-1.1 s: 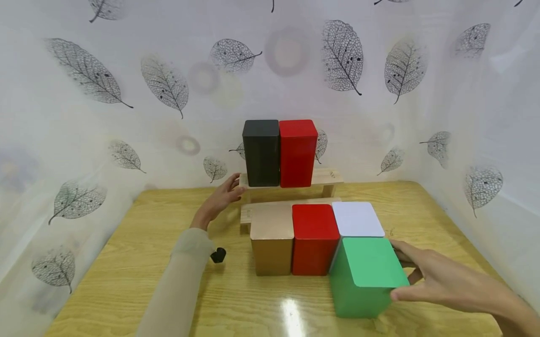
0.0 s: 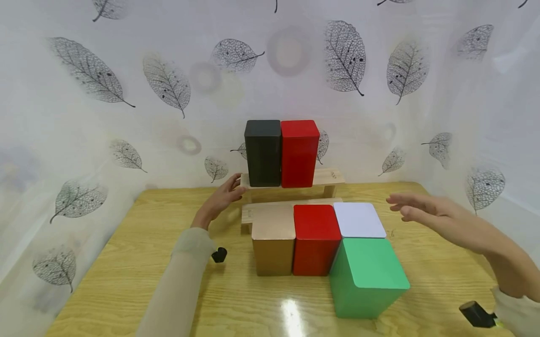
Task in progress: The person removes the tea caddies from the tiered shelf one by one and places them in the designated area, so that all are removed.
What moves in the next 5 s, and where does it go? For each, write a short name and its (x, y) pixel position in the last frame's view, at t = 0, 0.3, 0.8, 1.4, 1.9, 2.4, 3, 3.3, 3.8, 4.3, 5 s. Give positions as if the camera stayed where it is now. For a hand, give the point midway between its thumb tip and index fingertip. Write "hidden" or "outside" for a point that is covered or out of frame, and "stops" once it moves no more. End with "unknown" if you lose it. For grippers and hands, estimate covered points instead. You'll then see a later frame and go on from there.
red tea caddy: (299, 154) (299, 154) (299, 154) (299, 154) (299, 154) (299, 153) (300, 154) (308, 152) (322, 147) (330, 158) (331, 181)
right hand: (396, 205) (380, 183) (355, 157) (330, 135) (312, 126) (303, 129) (305, 131) (311, 128) (329, 118) (339, 128) (341, 150)

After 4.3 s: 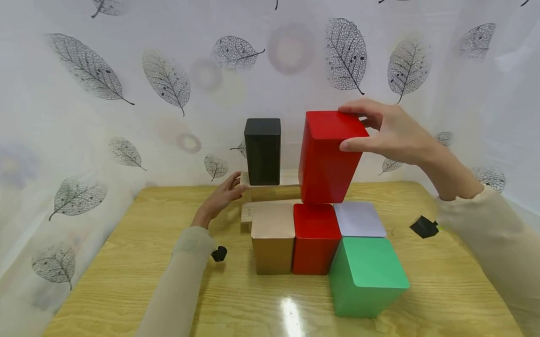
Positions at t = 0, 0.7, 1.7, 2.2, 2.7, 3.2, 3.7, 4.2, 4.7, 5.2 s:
red tea caddy: (331, 157) (331, 180) (334, 223) (332, 245) (327, 266) (322, 270) (321, 274) stops
right hand: (340, 127) (341, 149) (343, 200) (337, 226) (327, 249) (322, 255) (319, 262) (324, 268) (326, 270) (329, 256)

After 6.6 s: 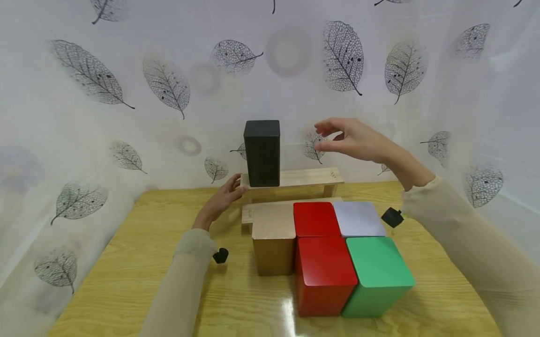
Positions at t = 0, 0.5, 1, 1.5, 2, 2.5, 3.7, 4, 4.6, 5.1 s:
black tea caddy: (262, 154) (262, 154) (262, 154) (262, 154) (262, 154) (266, 154) (283, 143) (281, 156) (278, 178) (273, 201)
right hand: (315, 137) (304, 124) (291, 122) (276, 127) (273, 129) (276, 127) (297, 110) (296, 121) (297, 144) (291, 168)

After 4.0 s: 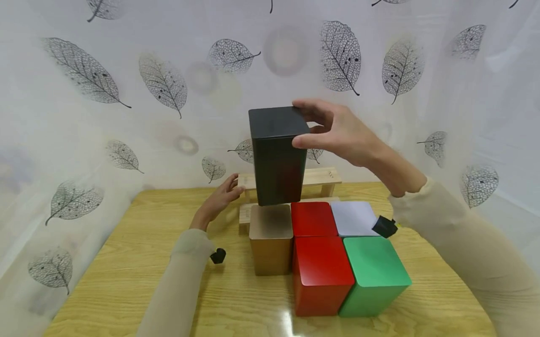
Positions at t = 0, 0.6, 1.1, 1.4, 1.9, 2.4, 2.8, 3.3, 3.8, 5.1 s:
black tea caddy: (278, 155) (276, 178) (271, 201) (269, 219) (274, 245) (275, 257) (273, 264) (272, 273) (273, 277) (275, 276)
right hand: (293, 121) (294, 144) (288, 168) (287, 186) (287, 214) (284, 236) (281, 250) (279, 262) (282, 270) (284, 274)

